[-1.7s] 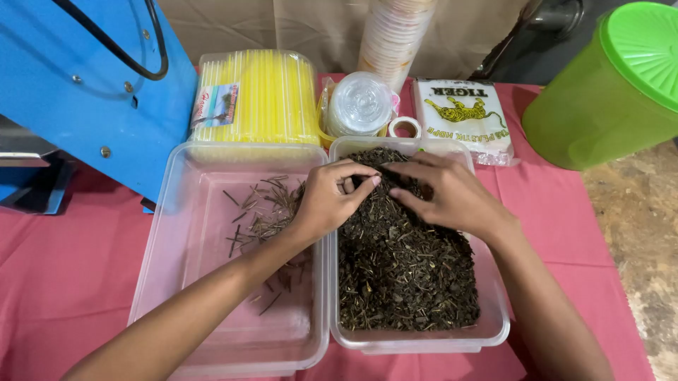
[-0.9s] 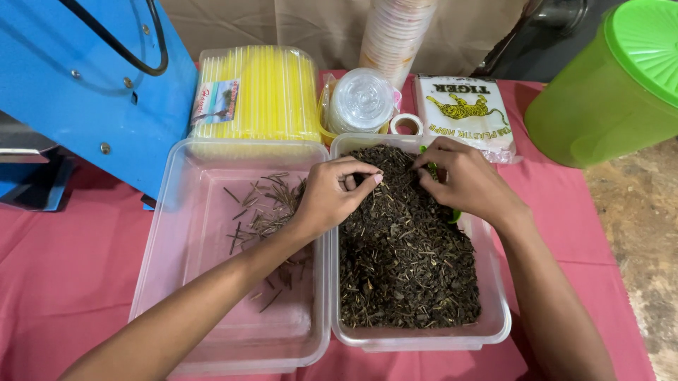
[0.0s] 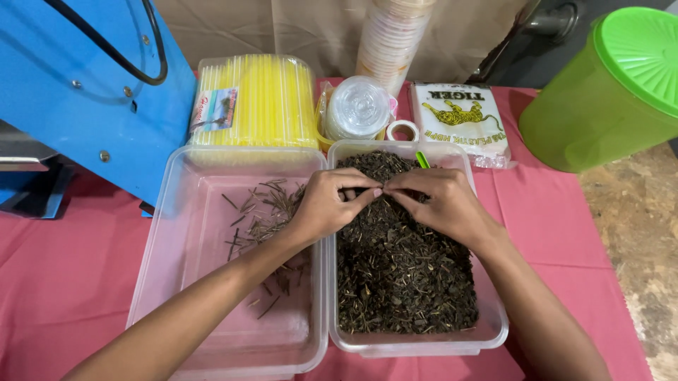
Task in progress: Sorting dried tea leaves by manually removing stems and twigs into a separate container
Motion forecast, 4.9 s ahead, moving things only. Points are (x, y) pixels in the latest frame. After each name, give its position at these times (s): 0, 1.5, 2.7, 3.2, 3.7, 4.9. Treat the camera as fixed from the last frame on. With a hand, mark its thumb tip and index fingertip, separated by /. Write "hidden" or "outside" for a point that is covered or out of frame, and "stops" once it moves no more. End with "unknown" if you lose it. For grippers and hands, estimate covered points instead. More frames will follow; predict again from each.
green plastic scoop: (423, 161) (423, 161) (423, 161) (423, 161) (435, 212) (457, 244)
left hand: (378, 190)/(383, 183) (362, 171)/(364, 163) (323, 207)/(323, 196) (336, 217)/(343, 210) (382, 212)/(387, 209) (408, 260)/(413, 238)
right hand: (393, 197)/(383, 189) (377, 203)/(361, 174) (328, 204)/(320, 200) (365, 219)/(364, 198) (422, 189)/(421, 173) (443, 212)/(465, 225)

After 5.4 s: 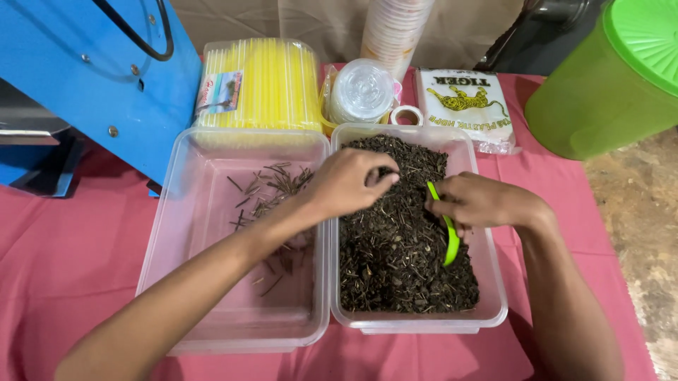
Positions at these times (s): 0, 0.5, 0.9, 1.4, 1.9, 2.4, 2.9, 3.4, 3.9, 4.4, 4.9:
green plastic scoop: (448, 228) (430, 184) (409, 147) (456, 160) (437, 130) stops
left hand: (391, 180)/(401, 175) (380, 170)/(390, 164) (371, 155)/(381, 148) (378, 161)/(383, 155) (373, 162)/(386, 155) (375, 164)/(388, 156) (378, 172)/(389, 156) (368, 150)/(377, 146) (360, 141)/(363, 156) (361, 145)/(366, 140) (358, 143)/(366, 143)
right hand: (432, 206)/(433, 206) (427, 154)/(421, 171) (408, 121)/(405, 127) (456, 142)/(447, 117) (446, 146)/(442, 115) (412, 193)/(402, 175) (400, 172)/(394, 167) (402, 162)/(404, 154) (442, 153)/(440, 138) (410, 165)/(406, 160) (405, 180)/(400, 176)

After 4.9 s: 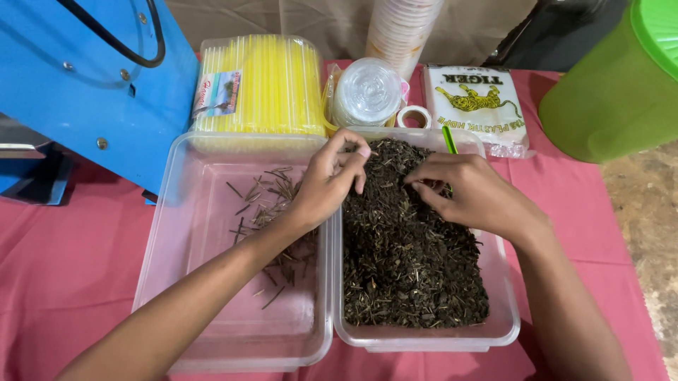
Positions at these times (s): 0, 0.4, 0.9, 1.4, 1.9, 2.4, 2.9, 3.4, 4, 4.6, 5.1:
left hand: (363, 152)/(371, 151) (356, 142)/(366, 156) (354, 141)/(362, 147) (363, 150)/(369, 166) (387, 173)/(384, 172) (390, 181)/(394, 178) (386, 184)/(393, 180) (385, 192)/(392, 181) (383, 184)/(395, 179) (373, 165)/(378, 162) (376, 177)/(379, 171)
right hand: (413, 192)/(408, 187) (400, 187)/(390, 184) (382, 268)/(371, 183) (434, 185)/(431, 166) (407, 181)/(407, 176) (401, 189)/(394, 184) (399, 189)/(390, 166) (400, 186)/(392, 180) (397, 187)/(394, 185) (412, 174)/(414, 167) (430, 175)/(425, 168)

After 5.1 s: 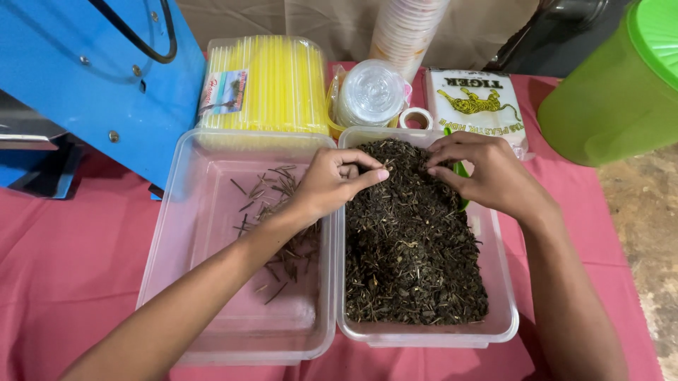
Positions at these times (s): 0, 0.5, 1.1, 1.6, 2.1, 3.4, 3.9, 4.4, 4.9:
left hand: (379, 176)/(381, 170) (384, 178)/(389, 173) (384, 189)/(394, 179) (384, 178)/(391, 170) (384, 181)/(388, 169) (385, 187)/(392, 163) (388, 187)/(394, 155) (387, 185)/(394, 176) (382, 179)/(389, 175)
right hand: (432, 175)/(427, 167) (399, 185)/(390, 165) (402, 185)/(392, 179) (399, 186)/(390, 179) (403, 189)/(397, 182) (396, 187)/(392, 176) (395, 184)/(384, 173) (401, 186)/(390, 179) (459, 165)/(465, 158)

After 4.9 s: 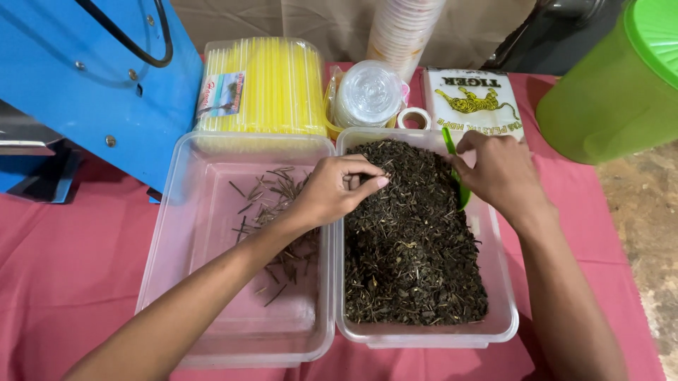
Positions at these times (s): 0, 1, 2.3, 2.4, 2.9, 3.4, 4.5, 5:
green plastic scoop: (457, 169) (452, 150) (460, 160) (455, 160) (439, 159) (463, 175) (456, 152) (456, 152)
left hand: (380, 180)/(387, 176) (383, 186)/(389, 182) (372, 184)/(384, 176) (381, 194)/(395, 185) (377, 177)/(382, 172) (388, 193)/(400, 190) (381, 180)/(387, 176) (385, 183)/(392, 181)
right hand: (457, 165)/(463, 158) (455, 131)/(457, 130) (458, 137)/(470, 141) (458, 135)/(467, 140) (437, 149)/(432, 151) (456, 150)/(459, 117) (420, 183)/(407, 177) (411, 191)/(402, 188)

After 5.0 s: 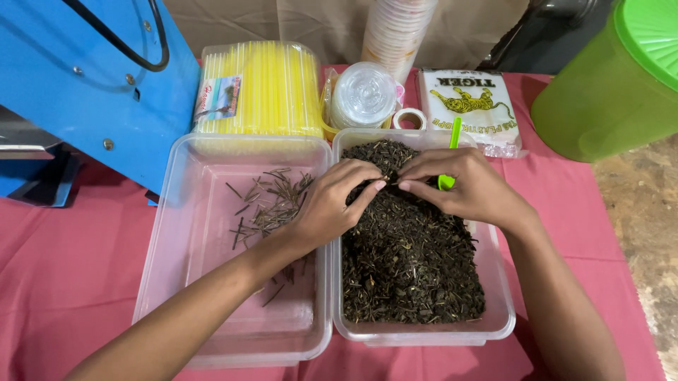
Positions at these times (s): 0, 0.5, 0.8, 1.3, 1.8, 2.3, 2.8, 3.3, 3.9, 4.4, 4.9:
left hand: (379, 182)/(386, 179) (381, 188)/(387, 185) (378, 187)/(380, 186) (368, 190)/(377, 191) (290, 183)/(303, 182) (319, 170)/(331, 164) (344, 188)/(345, 187) (367, 165)/(380, 160) (360, 171)/(378, 162) (362, 180)/(375, 171) (363, 180)/(378, 168)
right hand: (404, 189)/(396, 186) (392, 189)/(388, 185) (390, 192)/(380, 189) (379, 198)/(375, 193) (311, 195)/(295, 192) (345, 203)/(341, 175) (411, 166)/(406, 160) (416, 173)/(405, 162) (390, 170)/(376, 165) (400, 182)/(384, 175) (385, 212)/(375, 196)

